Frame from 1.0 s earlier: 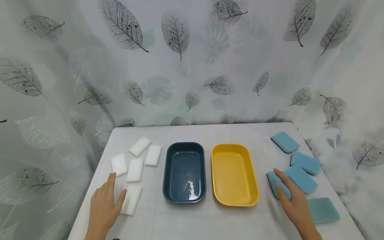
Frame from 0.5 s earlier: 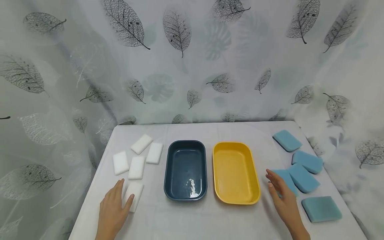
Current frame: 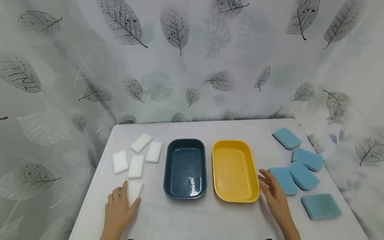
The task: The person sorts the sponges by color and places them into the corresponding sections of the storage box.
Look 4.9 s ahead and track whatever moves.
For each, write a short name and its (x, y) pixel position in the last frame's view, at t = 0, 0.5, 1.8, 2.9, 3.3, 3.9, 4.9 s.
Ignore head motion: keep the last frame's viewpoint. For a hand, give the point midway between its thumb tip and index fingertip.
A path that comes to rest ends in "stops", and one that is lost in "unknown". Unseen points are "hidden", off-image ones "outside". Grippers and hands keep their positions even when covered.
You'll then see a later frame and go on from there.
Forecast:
white rectangular sponge: (134, 193) (135, 193) (152, 176) (187, 183) (186, 186) (185, 188) (183, 187)
left hand: (133, 192) (134, 191) (152, 179) (189, 184) (189, 187) (188, 184) (161, 159)
right hand: (262, 175) (262, 176) (211, 191) (206, 185) stops

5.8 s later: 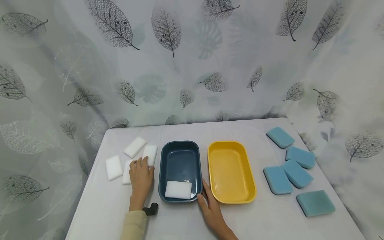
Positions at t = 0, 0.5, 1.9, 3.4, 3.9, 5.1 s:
white rectangular sponge: (149, 155) (149, 155) (178, 163) (182, 176) stops
left hand: (151, 163) (149, 161) (172, 167) (179, 178) (179, 178) (143, 167)

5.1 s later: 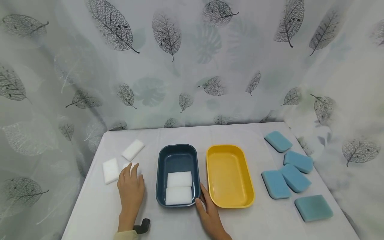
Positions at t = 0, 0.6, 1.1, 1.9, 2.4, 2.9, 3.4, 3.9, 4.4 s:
white rectangular sponge: (126, 167) (126, 172) (127, 173) (174, 160) (179, 163) (179, 166) (181, 164) stops
left hand: (141, 170) (129, 179) (128, 179) (170, 163) (174, 165) (173, 164) (171, 154) (152, 143) (142, 145)

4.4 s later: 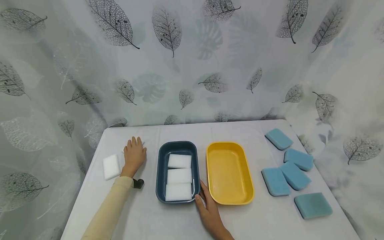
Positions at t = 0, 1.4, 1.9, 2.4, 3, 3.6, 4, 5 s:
white rectangular sponge: (133, 147) (143, 143) (153, 146) (171, 155) (181, 165) stops
left hand: (143, 142) (146, 143) (156, 147) (175, 156) (182, 167) (182, 165) (167, 157) (113, 166)

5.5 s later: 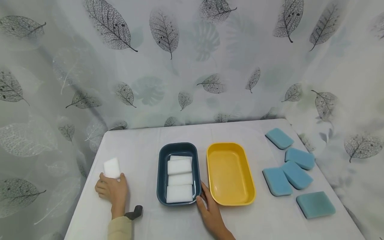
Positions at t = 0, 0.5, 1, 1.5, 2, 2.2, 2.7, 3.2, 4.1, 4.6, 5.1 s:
white rectangular sponge: (112, 169) (112, 169) (119, 169) (139, 168) (160, 172) (167, 174) (175, 177) (179, 180) (178, 180) (167, 177) (167, 177)
dark blue plastic tray: (179, 174) (179, 174) (179, 174) (179, 174) (179, 174) (179, 174) (179, 174) (179, 174) (177, 173) (169, 170) (167, 169)
left hand: (112, 174) (112, 176) (115, 177) (132, 173) (153, 174) (160, 176) (167, 180) (172, 183) (171, 185) (156, 176) (161, 173)
right hand: (199, 188) (199, 188) (199, 188) (199, 188) (199, 188) (199, 188) (199, 188) (199, 188) (197, 188) (189, 183) (195, 185)

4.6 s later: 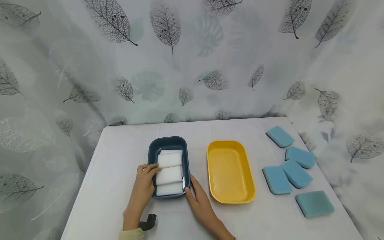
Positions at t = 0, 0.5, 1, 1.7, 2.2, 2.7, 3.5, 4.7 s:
blue scouring sponge: (277, 180) (277, 180) (277, 180) (277, 180) (275, 179) (275, 176) (260, 169) (228, 187)
left hand: (156, 173) (161, 171) (190, 174) (211, 183) stops
right hand: (189, 180) (195, 183) (228, 179) (277, 176) (279, 181) (281, 179) (266, 174) (232, 189)

